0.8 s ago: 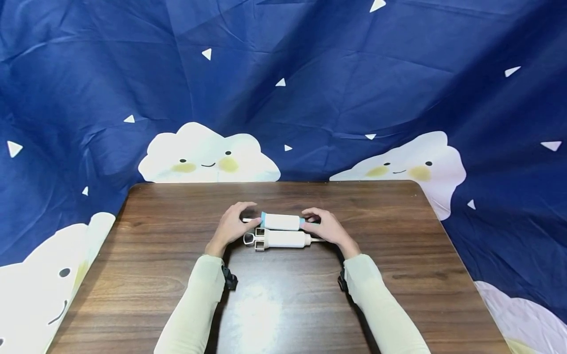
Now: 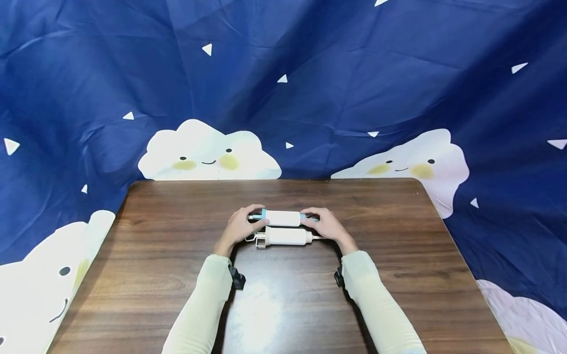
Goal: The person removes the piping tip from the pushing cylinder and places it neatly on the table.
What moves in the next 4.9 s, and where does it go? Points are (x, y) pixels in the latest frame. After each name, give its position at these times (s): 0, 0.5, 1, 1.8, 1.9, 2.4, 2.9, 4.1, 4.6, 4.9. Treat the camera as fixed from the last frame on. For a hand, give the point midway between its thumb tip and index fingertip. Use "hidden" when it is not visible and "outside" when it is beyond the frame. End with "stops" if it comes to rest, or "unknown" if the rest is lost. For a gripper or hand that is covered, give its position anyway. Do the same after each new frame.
white piping cylinder with teal plunger cap: (283, 218) (282, 217) (284, 213) (282, 211) (282, 210) (282, 208) stops
teal piping tip: (313, 219) (313, 218) (316, 215) (316, 211) (317, 211) (319, 207) (323, 207) stops
teal screw ring: (303, 218) (304, 218) (304, 213) (305, 210) (306, 210) (307, 207) (310, 206) stops
left hand: (273, 213) (273, 212) (273, 208) (270, 208) (269, 207) (267, 204) stops
right hand: (306, 217) (307, 215) (308, 212) (310, 208) (310, 208) (312, 205) (315, 205) (319, 201) stops

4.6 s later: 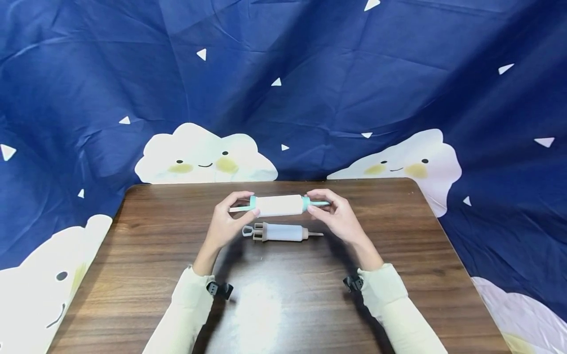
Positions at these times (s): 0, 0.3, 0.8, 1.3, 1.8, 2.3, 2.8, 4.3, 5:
white piping cylinder with teal plunger cap: (278, 206) (278, 205) (279, 206) (278, 205) (278, 205) (279, 205) (279, 205) (262, 205) (248, 209)
teal piping tip: (320, 204) (320, 205) (319, 204) (319, 204) (320, 205) (320, 205) (319, 205) (329, 207) (334, 214)
teal screw ring: (306, 204) (305, 204) (306, 204) (306, 203) (307, 203) (307, 203) (307, 204) (318, 205) (323, 212)
left hand: (262, 202) (262, 203) (263, 203) (262, 202) (263, 202) (263, 202) (261, 202) (248, 203) (237, 207)
right hand: (314, 201) (314, 201) (314, 201) (313, 200) (314, 201) (315, 201) (314, 204) (324, 206) (330, 211)

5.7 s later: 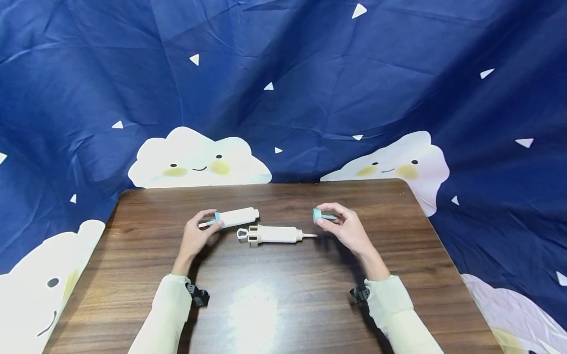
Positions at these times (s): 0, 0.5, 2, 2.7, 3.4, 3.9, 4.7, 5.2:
white piping cylinder with teal plunger cap: (237, 216) (234, 218) (220, 225) stops
teal piping tip: (328, 217) (327, 217) (323, 213) (317, 211) (308, 210) (299, 211) (289, 214) (287, 213)
teal screw ring: (317, 215) (317, 215) (313, 211) (305, 210) (297, 209) (288, 211) (277, 214) (277, 214)
left hand: (226, 216) (227, 216) (220, 214) (246, 213) (263, 210) (274, 212) (282, 214) (283, 215)
right hand: (324, 215) (324, 215) (319, 211) (312, 210) (305, 209) (296, 211) (285, 213) (288, 214)

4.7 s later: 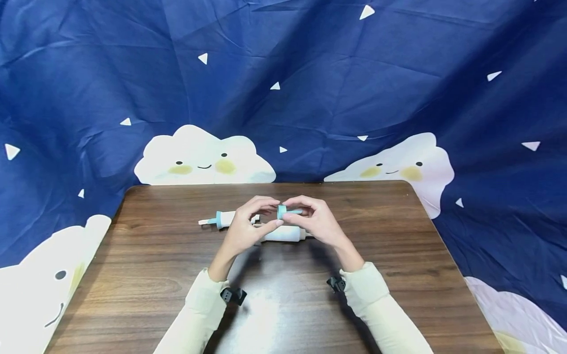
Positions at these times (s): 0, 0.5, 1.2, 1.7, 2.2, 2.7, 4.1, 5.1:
teal piping tip: (294, 212) (292, 212) (288, 213) (290, 211) (289, 211) (287, 212) (275, 214) (269, 210)
left hand: (286, 212) (287, 213) (283, 212) (284, 212) (283, 214) (284, 215) (283, 215) (271, 210)
right hand: (290, 212) (293, 213) (298, 214) (306, 210) (303, 210) (299, 212) (288, 213) (294, 210)

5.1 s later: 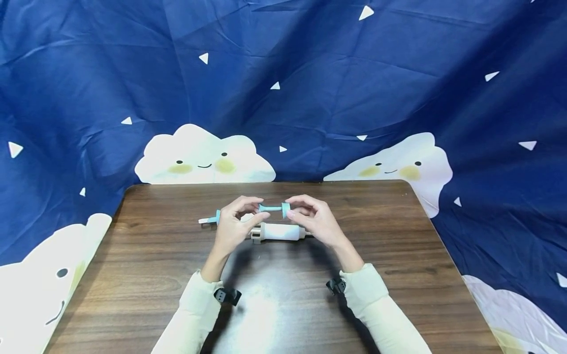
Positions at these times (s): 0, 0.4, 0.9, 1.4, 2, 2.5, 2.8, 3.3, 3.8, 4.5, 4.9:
teal piping tip: (269, 208) (244, 209) (212, 216) (207, 221) (206, 229) (203, 235) stops
teal screw ring: (286, 209) (301, 206) (327, 209) (337, 212) (344, 218) (351, 222) (354, 224) (357, 229) stops
left hand: (271, 209) (246, 208) (216, 213) (208, 220) (206, 228) (202, 235) (202, 236) (202, 236) (202, 236) (222, 225) (255, 230)
right hand: (294, 208) (309, 205) (334, 207) (344, 210) (350, 215) (355, 218) (358, 221) (360, 226) (361, 224) (342, 215) (324, 220)

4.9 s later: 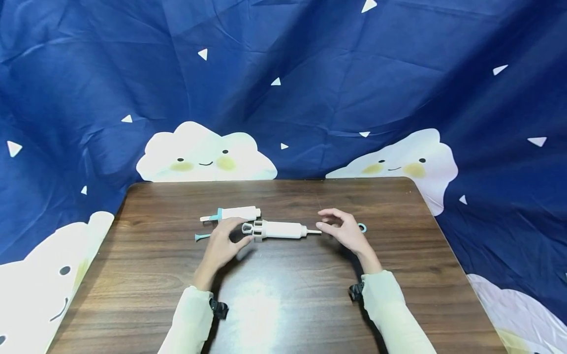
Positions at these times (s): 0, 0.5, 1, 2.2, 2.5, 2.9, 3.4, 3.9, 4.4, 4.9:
left hand: (256, 229) (267, 228) (272, 227) (274, 226) (272, 224) (272, 221) stops
right hand: (325, 219) (316, 223) (309, 230) (309, 224) (310, 221) (311, 219) (313, 216) (314, 216) stops

